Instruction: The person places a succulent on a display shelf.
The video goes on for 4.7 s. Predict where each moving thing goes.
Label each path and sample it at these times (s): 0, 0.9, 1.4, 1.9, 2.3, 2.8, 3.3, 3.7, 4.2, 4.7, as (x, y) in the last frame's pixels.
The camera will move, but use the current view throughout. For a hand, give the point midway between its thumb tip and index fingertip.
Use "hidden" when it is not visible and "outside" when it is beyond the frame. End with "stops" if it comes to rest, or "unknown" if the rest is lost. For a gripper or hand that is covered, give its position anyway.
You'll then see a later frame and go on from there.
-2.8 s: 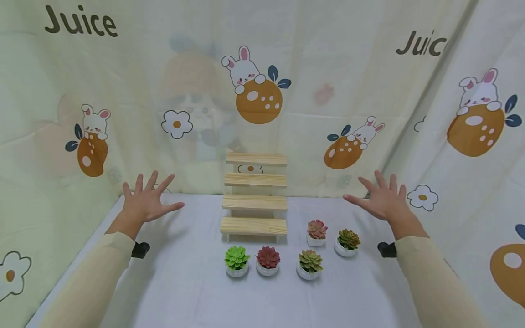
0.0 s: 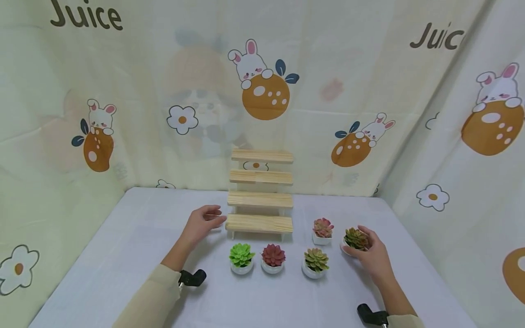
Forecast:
dark green-brown succulent in round white pot: (354, 241) (355, 242) (352, 238) (351, 229) (341, 217) (320, 205) (300, 194) (288, 183) (272, 173) (261, 163)
left hand: (233, 210) (242, 216) stops
right hand: (356, 233) (358, 239) (356, 235) (355, 226) (344, 215) (324, 206) (304, 195) (293, 186) (279, 175) (268, 165)

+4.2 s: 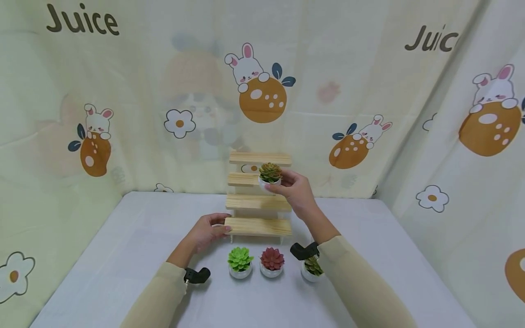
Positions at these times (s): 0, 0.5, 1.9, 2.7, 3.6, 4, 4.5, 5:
dark green-brown succulent in round white pot: (270, 176) (258, 166) (249, 147) stops
right hand: (277, 178) (266, 168) (257, 150) (264, 152) (293, 180) (305, 196) (320, 224) (324, 246)

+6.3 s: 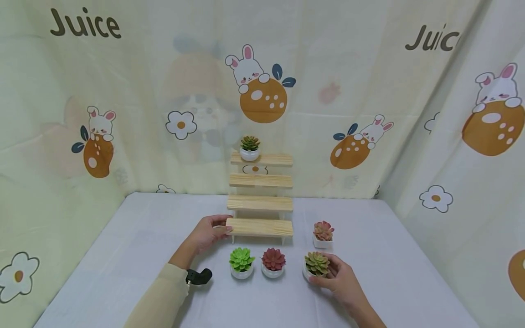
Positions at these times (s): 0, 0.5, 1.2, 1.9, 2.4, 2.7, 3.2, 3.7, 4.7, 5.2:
yellow-green succulent in round white pot: (316, 266) (316, 266) (312, 259) (305, 251) (300, 243) (297, 235) (292, 221) (286, 205) (284, 171) (281, 158)
right hand: (319, 261) (319, 261) (315, 255) (310, 246) (305, 240) (303, 233) (299, 219) (293, 203) (291, 171) (288, 159)

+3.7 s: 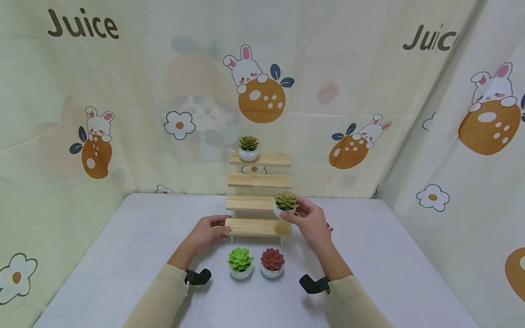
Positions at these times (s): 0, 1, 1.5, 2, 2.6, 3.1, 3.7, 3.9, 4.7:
yellow-green succulent in round white pot: (285, 205) (283, 171) (280, 158) (278, 152) stops
right hand: (292, 203) (290, 171) (287, 159) (286, 153) (284, 151) (284, 152) (285, 152) (287, 152) (298, 167)

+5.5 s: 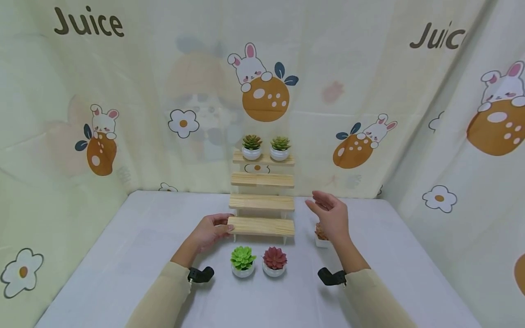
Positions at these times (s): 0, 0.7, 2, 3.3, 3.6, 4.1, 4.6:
pink succulent in square white pot: (322, 237) (322, 237) (325, 234) (316, 217) (310, 212) (297, 202) (282, 196)
right hand: (317, 195) (333, 219) (332, 231) (324, 217) (318, 212) (305, 204) (290, 196)

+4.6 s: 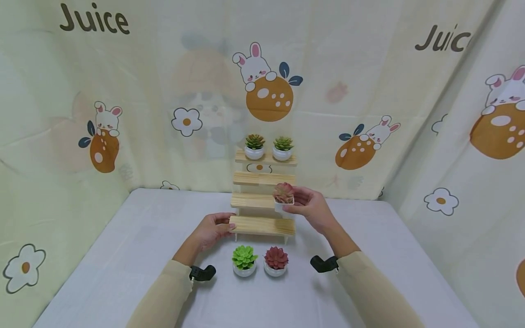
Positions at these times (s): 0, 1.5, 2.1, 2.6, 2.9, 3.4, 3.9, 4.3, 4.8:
pink succulent in square white pot: (284, 196) (256, 172) (252, 169) stops
right hand: (292, 196) (266, 172) (262, 170) (260, 169) (261, 169) (262, 170) (262, 171) (264, 169) (280, 182)

